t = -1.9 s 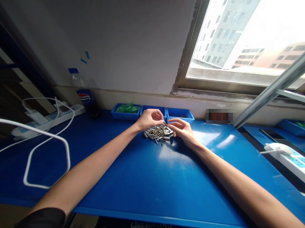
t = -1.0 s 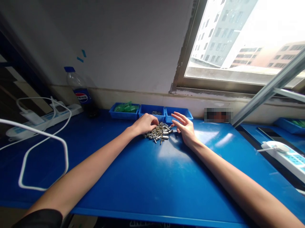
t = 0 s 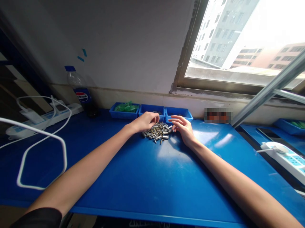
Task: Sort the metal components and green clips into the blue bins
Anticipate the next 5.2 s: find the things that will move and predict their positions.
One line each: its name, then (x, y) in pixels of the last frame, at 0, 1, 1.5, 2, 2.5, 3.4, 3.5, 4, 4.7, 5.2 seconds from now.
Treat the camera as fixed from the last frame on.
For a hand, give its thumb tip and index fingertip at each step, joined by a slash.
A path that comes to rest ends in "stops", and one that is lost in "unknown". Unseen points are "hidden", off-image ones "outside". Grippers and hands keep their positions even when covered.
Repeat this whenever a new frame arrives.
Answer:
small metal screw: hidden hidden hidden (163, 121) (170, 118) hidden hidden hidden hidden hidden
left hand: (155, 124)/(158, 124) (156, 126)/(160, 127) (152, 122)/(157, 124) (163, 119)/(161, 111) (155, 120)/(158, 119) (153, 123)/(157, 123) (153, 122)/(158, 122) (164, 129)/(163, 122) (152, 125)/(157, 125) (152, 123)/(157, 124)
right hand: (172, 122)/(171, 118) (172, 121)/(173, 114) (173, 121)/(172, 116) (168, 124)/(168, 120) (172, 121)/(172, 119) (173, 121)/(172, 117) (173, 121)/(172, 118) (167, 125)/(166, 122) (172, 122)/(172, 114) (173, 123)/(172, 118)

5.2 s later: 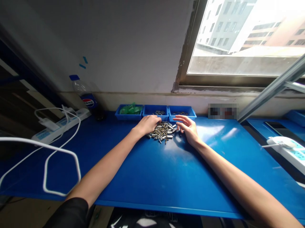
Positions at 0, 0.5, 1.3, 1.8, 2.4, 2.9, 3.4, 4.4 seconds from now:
left hand: (156, 123)/(161, 123) (166, 121)/(165, 121) (156, 125)/(161, 124) (158, 122)/(161, 122) (160, 120)/(162, 120) (168, 122)/(168, 121) (162, 124)/(165, 124) (168, 121)/(166, 119)
right hand: (176, 123)/(176, 117) (173, 124)/(172, 121) (179, 122)/(178, 113) (175, 121)/(172, 119) (173, 119)/(170, 119) (172, 121)/(171, 120) (177, 119)/(176, 114) (170, 123)/(169, 122)

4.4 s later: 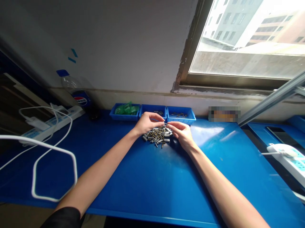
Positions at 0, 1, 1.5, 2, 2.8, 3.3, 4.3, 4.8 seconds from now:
small metal screw: hidden hidden (161, 122) (167, 121) hidden hidden hidden hidden
left hand: (166, 125)/(164, 122) (151, 124)/(156, 124) (159, 121)/(162, 117) (158, 125)/(160, 122) (151, 124)/(159, 122) (162, 123)/(163, 123) (155, 125)/(159, 126) (161, 124)/(164, 123)
right hand: (168, 126)/(167, 124) (175, 123)/(175, 117) (172, 124)/(170, 120) (170, 124)/(168, 121) (173, 125)/(173, 117) (170, 126)/(169, 121) (174, 123)/(175, 117) (168, 126)/(168, 122)

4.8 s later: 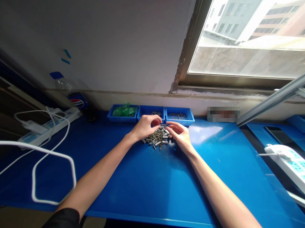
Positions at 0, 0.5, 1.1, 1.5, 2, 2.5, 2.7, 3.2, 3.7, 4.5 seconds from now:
left hand: (159, 126)/(162, 125) (159, 127)/(162, 125) (150, 128)/(157, 128) (154, 126)/(159, 126) (161, 122)/(157, 125) (163, 127)/(160, 126) (164, 128)/(162, 127) (149, 127)/(152, 126) (148, 127)/(154, 127) (157, 128)/(159, 125)
right hand: (166, 128)/(166, 124) (170, 125)/(169, 123) (174, 125)/(174, 117) (173, 126)/(172, 119) (170, 125)/(170, 120) (165, 129)/(164, 126) (166, 129)/(165, 127) (173, 126)/(176, 114) (174, 128)/(176, 119) (167, 132)/(167, 126)

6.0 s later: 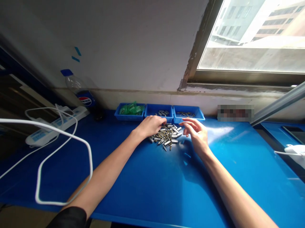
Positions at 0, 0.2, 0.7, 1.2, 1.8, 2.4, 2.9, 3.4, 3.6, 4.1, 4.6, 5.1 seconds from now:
small metal screw: hidden (167, 122) (173, 126) hidden hidden hidden hidden hidden hidden hidden hidden hidden
small metal screw: hidden hidden hidden hidden hidden (174, 125) (181, 112) hidden hidden hidden hidden hidden
small metal screw: hidden hidden hidden hidden hidden hidden hidden hidden hidden (169, 121) (176, 124) hidden
left hand: (160, 125)/(165, 125) (164, 123)/(168, 120) (171, 128)/(172, 125) (162, 124)/(168, 125) (161, 126)/(165, 128) (174, 127)/(174, 124) (163, 125)/(169, 125) (161, 125)/(164, 128) (160, 125)/(164, 125) (170, 121)/(169, 118) (168, 127)/(170, 124) (161, 126)/(165, 128)
right hand: (184, 123)/(183, 120) (176, 122)/(175, 121) (176, 127)/(174, 126) (183, 122)/(183, 118) (184, 123)/(184, 117) (175, 129)/(174, 125) (181, 124)/(182, 115) (182, 124)/(182, 115) (181, 124)/(181, 116) (179, 125)/(177, 121) (180, 123)/(178, 123) (186, 122)/(186, 115)

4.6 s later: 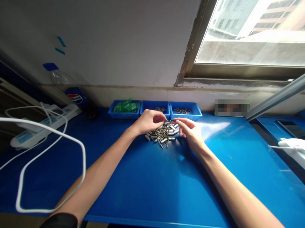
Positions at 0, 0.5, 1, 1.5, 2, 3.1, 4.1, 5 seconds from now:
small metal screw: hidden hidden (168, 120) (171, 124) (176, 119) hidden hidden hidden
left hand: (164, 124)/(167, 122) (158, 124)/(162, 125) (167, 120)/(169, 118) (170, 124)/(170, 115) (166, 122)/(168, 123) (157, 124)/(157, 127) (159, 124)/(165, 124) (167, 124)/(171, 113)
right hand: (177, 121)/(174, 120) (183, 119)/(183, 112) (180, 120)/(178, 117) (173, 126)/(173, 121) (177, 120)/(177, 119) (180, 120)/(179, 115) (179, 121)/(178, 118) (177, 123)/(176, 118)

